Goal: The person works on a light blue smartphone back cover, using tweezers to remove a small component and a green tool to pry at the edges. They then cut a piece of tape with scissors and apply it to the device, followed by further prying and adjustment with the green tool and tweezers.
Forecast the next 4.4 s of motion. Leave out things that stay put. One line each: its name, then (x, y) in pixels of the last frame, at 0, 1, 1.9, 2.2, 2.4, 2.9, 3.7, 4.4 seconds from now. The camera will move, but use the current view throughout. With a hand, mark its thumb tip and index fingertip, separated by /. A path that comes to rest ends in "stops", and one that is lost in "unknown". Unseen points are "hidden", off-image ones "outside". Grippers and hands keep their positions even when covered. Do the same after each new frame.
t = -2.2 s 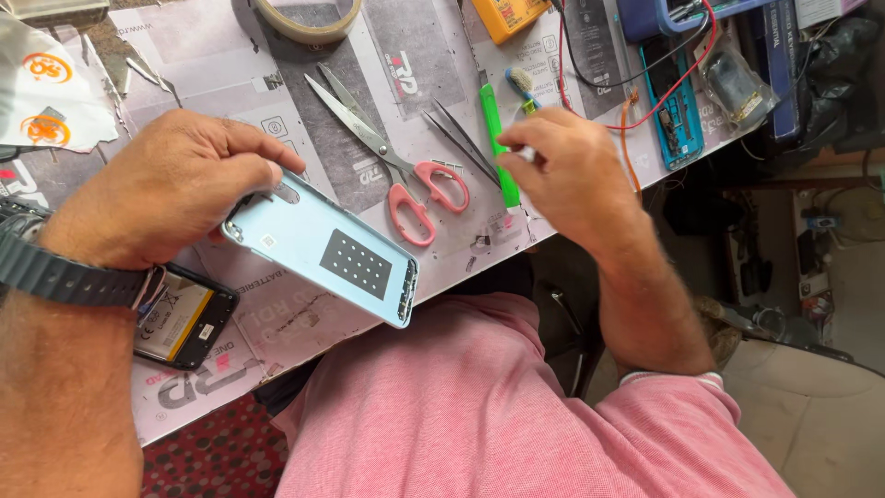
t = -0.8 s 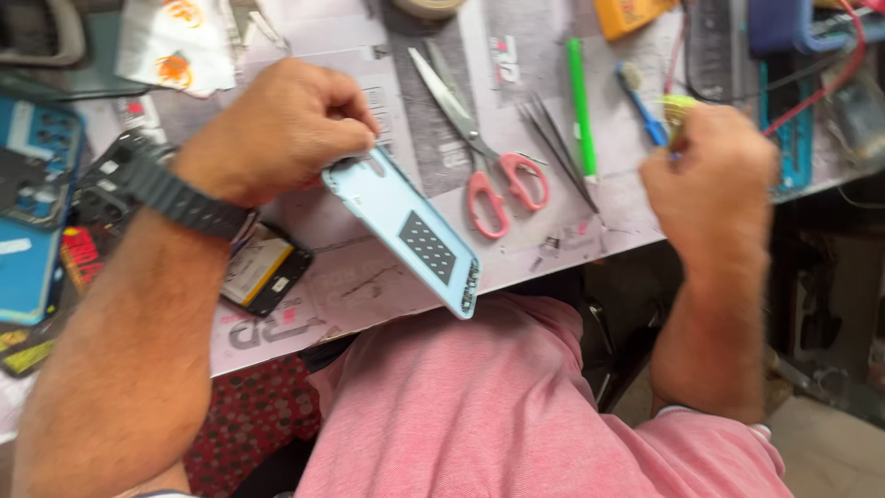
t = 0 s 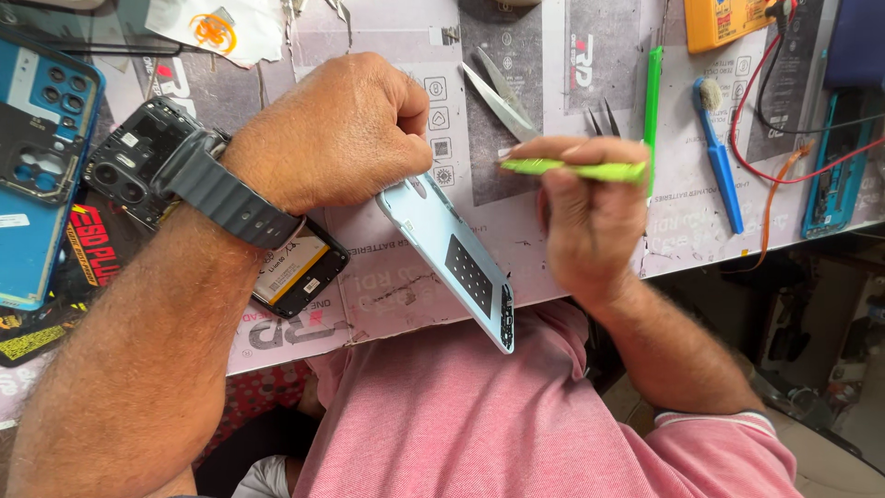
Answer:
yellow-green screwdriver: (570, 169) (514, 204) (511, 203) (513, 205) (507, 203) stops
right hand: (563, 168)/(579, 155) (499, 208)/(524, 189) (498, 207)/(522, 188) (498, 208)/(522, 189) (490, 206)/(511, 186) stops

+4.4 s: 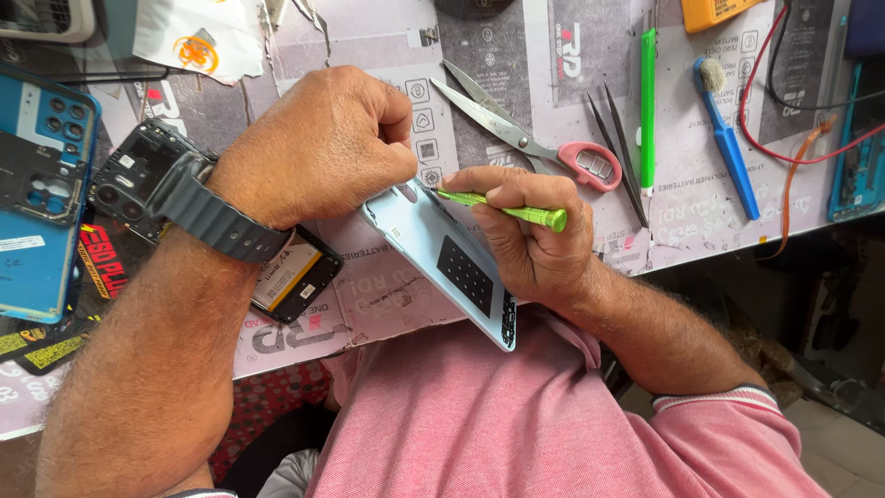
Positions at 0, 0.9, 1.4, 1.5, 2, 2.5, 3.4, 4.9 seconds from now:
light blue phone back cover: (442, 261) (446, 249) (445, 239) (444, 236) (446, 244) (442, 256) (444, 269) (448, 269)
yellow-green screwdriver: (496, 206) (534, 68) (545, 73) stops
black tweezers: (618, 154) (618, 154) (618, 154) (618, 154) (629, 129) (597, 190) (501, 212) (503, 192)
right hand: (480, 209)/(500, 187) (526, 96)/(546, 61) (544, 239)/(568, 177) (539, 243)/(569, 176) (622, 144)/(641, 107) (627, 185)/(640, 167) (462, 204)/(476, 190) (464, 189)/(482, 171)

